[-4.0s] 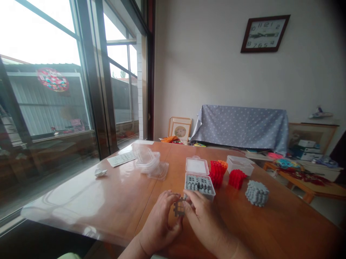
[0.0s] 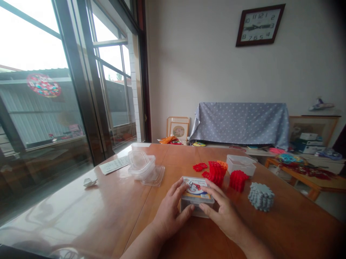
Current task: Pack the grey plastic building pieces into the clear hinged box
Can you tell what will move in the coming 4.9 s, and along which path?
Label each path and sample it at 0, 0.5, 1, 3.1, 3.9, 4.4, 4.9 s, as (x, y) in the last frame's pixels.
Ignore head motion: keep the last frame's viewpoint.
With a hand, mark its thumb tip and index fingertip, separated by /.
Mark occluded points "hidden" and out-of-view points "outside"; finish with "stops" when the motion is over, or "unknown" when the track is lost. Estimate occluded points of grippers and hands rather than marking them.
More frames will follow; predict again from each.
clear hinged box with picture label: (197, 196) (198, 195) (197, 195) (324, 241) (287, 186) (281, 184) (283, 184)
left hand: (191, 207)/(189, 186) (191, 205)/(190, 186) (184, 199)/(181, 181) unknown
right hand: (203, 204)/(201, 189) (203, 205)/(201, 187) (203, 202)/(207, 180) (340, 243)/outside (297, 182)/(301, 185) (295, 181)/(303, 181) (298, 181)/(300, 181)

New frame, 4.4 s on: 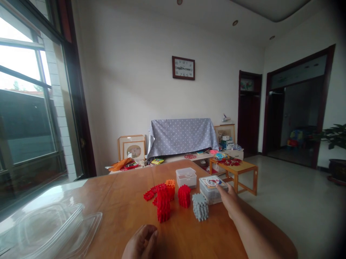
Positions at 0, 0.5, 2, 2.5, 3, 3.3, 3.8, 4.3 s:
stack of grey building pieces: (200, 207) (200, 207) (200, 207) (200, 207) (200, 209) (199, 213) (164, 238) (131, 221)
right hand: (218, 185)/(223, 182) (219, 185)/(221, 182) (217, 200)/(211, 199) unknown

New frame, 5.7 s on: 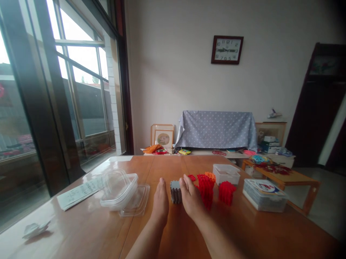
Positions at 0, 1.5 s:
left hand: (162, 179)/(166, 178) (204, 174)/(200, 173)
right hand: (182, 179)/(183, 175) (221, 185)/(213, 185)

